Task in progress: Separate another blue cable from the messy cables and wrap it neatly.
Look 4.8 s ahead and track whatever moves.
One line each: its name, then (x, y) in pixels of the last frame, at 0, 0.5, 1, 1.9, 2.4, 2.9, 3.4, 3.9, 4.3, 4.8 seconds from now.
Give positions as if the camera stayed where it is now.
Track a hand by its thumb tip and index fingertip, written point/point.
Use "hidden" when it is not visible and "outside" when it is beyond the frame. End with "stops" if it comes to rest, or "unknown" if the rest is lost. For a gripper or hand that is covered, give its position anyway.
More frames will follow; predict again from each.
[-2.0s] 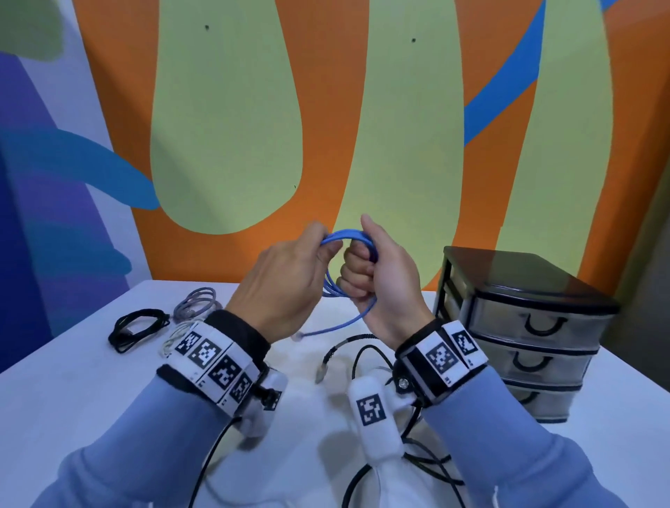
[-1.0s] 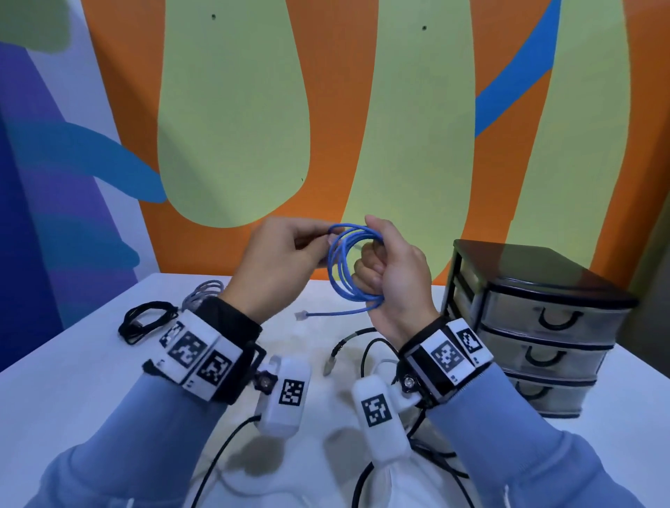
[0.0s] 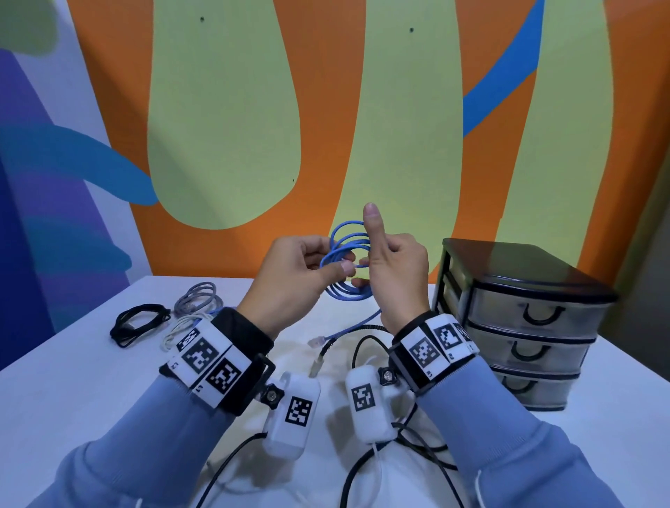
blue ethernet cable: (349, 262) (328, 242) (332, 239) (343, 239) (354, 240) (332, 247) (339, 255) (317, 261) (322, 272) (324, 258)
left hand: (349, 268)/(350, 263) (312, 221)/(311, 203) (313, 217)/(306, 183) (295, 229)/(295, 252) (292, 259)/(312, 253) (328, 263)/(312, 205) (321, 236)/(311, 254) (320, 249)/(321, 231) (328, 247)/(342, 225) (295, 209)/(303, 223)
right hand: (373, 202)/(382, 268) (343, 225)/(322, 235) (351, 223)/(333, 235) (361, 228)/(349, 244) (370, 216)/(364, 240) (345, 218)/(335, 259) (334, 228)/(348, 266) (328, 221)/(335, 259) (342, 228)/(341, 256) (348, 220)/(357, 252)

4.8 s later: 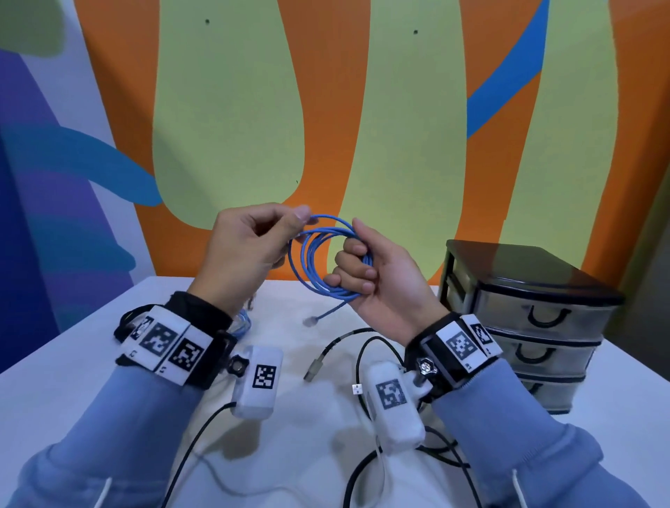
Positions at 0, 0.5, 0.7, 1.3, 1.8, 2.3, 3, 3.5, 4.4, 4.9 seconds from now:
blue ethernet cable: (329, 259) (335, 263) (335, 270) (349, 258) (351, 251) (353, 252) (377, 241) (382, 247) (369, 248) (378, 249)
left hand: (300, 210)/(308, 225) (318, 222)/(323, 214) (324, 246)/(328, 226) (314, 234)/(317, 222) (345, 250)/(334, 218) (346, 243)/(344, 217) (344, 261)/(347, 235) (348, 254)/(354, 273) (339, 240)/(342, 227) (351, 254)/(353, 241)
right hand: (352, 222)/(362, 253) (351, 228)/(342, 248) (355, 223)/(351, 255) (368, 214)/(394, 253) (388, 204)/(373, 241) (385, 211)/(374, 259) (407, 208)/(402, 232) (402, 210)/(422, 254) (389, 210)/(413, 253) (391, 221)/(417, 249)

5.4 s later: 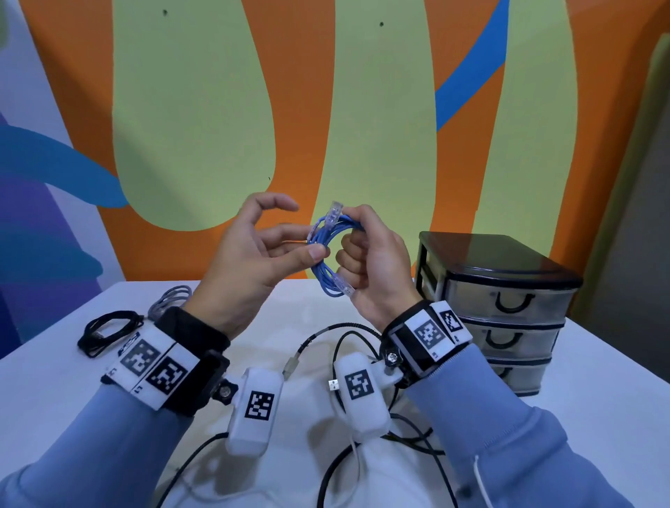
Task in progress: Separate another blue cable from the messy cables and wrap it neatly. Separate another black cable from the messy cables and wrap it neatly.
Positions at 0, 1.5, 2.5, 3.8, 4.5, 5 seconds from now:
blue ethernet cable: (333, 251) (292, 236) (256, 274) (247, 318) stops
black braided USB cable: (339, 328) (339, 328) (331, 334) (337, 283) (346, 248) (309, 215)
left hand: (323, 255)/(299, 215) (292, 228)/(270, 212) (252, 260)/(242, 256) (308, 225)/(309, 233) (348, 255)/(351, 218) (192, 174)/(197, 189)
right hand: (346, 217)/(370, 243) (296, 246)/(304, 220) (317, 343)/(337, 347) (321, 280)/(318, 266) (347, 251)/(332, 243) (343, 265)/(336, 272)

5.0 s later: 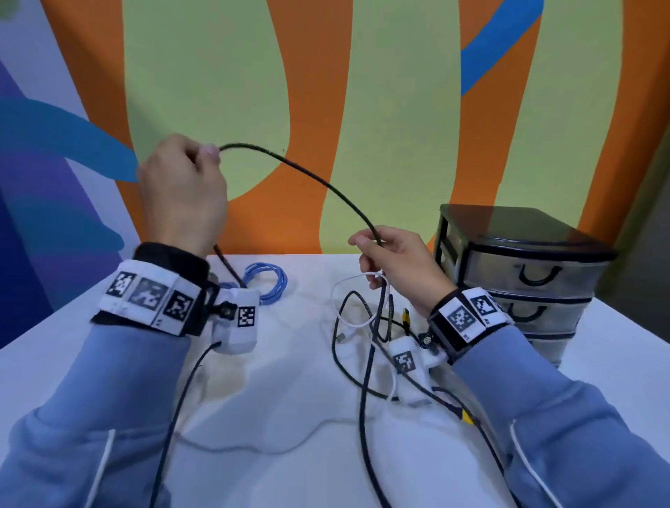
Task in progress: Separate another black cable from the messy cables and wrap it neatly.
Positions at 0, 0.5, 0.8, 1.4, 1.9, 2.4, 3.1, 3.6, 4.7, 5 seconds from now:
black braided USB cable: (327, 185) (355, 218) (301, 175) (339, 175) (321, 145) (342, 149) (369, 222) (370, 241) (372, 229) (348, 223)
left hand: (208, 143)/(213, 159) (355, 220)/(353, 219) (174, 141)/(190, 151) (285, 171)/(295, 196) (242, 135)/(257, 159) (297, 172)/(303, 163) (360, 234)/(341, 256) (365, 273)/(356, 276) (361, 266)/(350, 277) (312, 182)/(310, 198)
right hand: (361, 237)/(354, 245) (352, 219)/(348, 238) (369, 229)/(358, 249) (383, 205)/(367, 212) (367, 226)/(356, 241) (376, 149)/(348, 164) (369, 216)/(348, 203) (399, 188)/(370, 197) (381, 189)/(364, 194) (349, 212)/(324, 223)

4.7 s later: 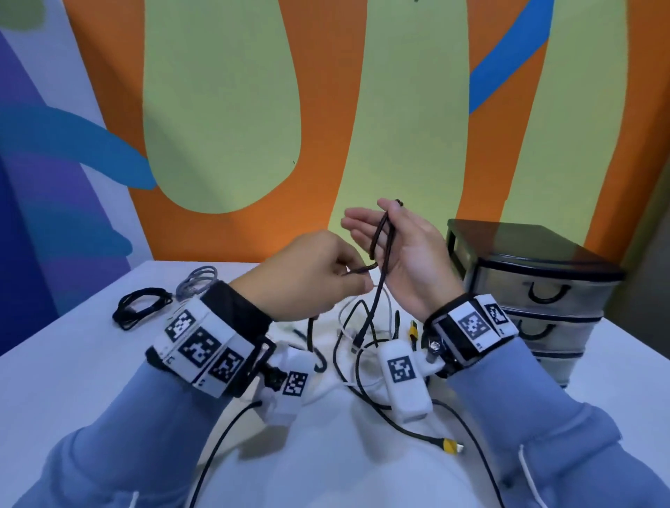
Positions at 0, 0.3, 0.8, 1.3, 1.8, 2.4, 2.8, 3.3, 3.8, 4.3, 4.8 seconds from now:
black braided USB cable: (382, 243) (359, 236) (358, 247) (365, 247) (356, 253) (365, 242) (387, 226) (356, 239) (358, 241) (365, 232) (368, 225)
left hand: (370, 278)/(359, 289) (324, 195)/(322, 210) (338, 228)/(344, 225) (357, 258)/(359, 208) (354, 264)/(361, 249) (322, 201)/(330, 202) (314, 200)/(303, 187) (338, 246)/(345, 242) (339, 231)/(325, 195) (354, 215)/(358, 225) (343, 242)/(337, 215)
right hand: (391, 203)/(375, 208) (359, 225)/(334, 235) (374, 202)/(382, 233) (384, 213)/(376, 234) (368, 220)/(358, 247) (388, 204)/(390, 236) (413, 200)/(407, 218) (381, 206)/(375, 229) (382, 205)/(381, 251) (384, 216)/(373, 247) (403, 205)/(389, 233)

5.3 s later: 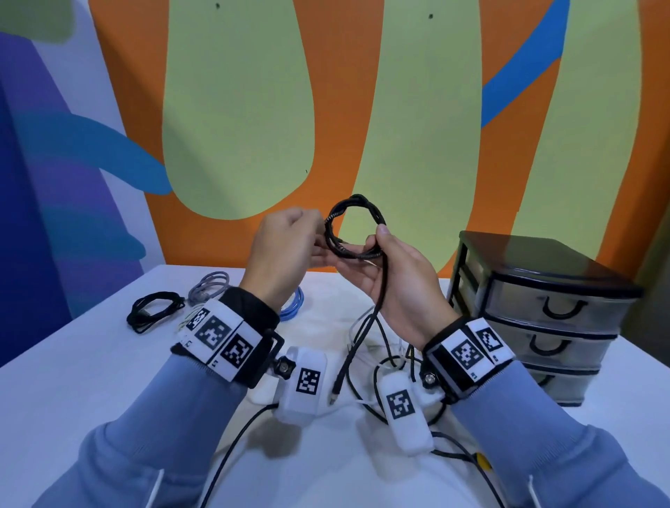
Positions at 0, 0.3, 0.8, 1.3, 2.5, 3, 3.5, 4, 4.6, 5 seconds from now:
black braided USB cable: (355, 227) (350, 231) (364, 233) (379, 228) (374, 268) (374, 258) (376, 260) (383, 249) (359, 271) (384, 259)
left hand: (316, 227)/(323, 236) (349, 243)/(319, 217) (353, 244)/(365, 223) (342, 239)/(363, 240) (358, 241)/(361, 232) (347, 234)/(361, 221) (379, 254)/(371, 217) (348, 225)/(345, 264) (332, 210)/(325, 199) (323, 216)/(320, 199)
right hand: (379, 227)/(368, 247) (376, 230)/(361, 252) (387, 221)/(370, 232) (407, 220)/(395, 240) (382, 224)/(369, 237) (396, 212)/(376, 224) (396, 207)/(375, 225) (409, 205)/(391, 215) (369, 229)/(376, 261) (404, 228)/(414, 250)

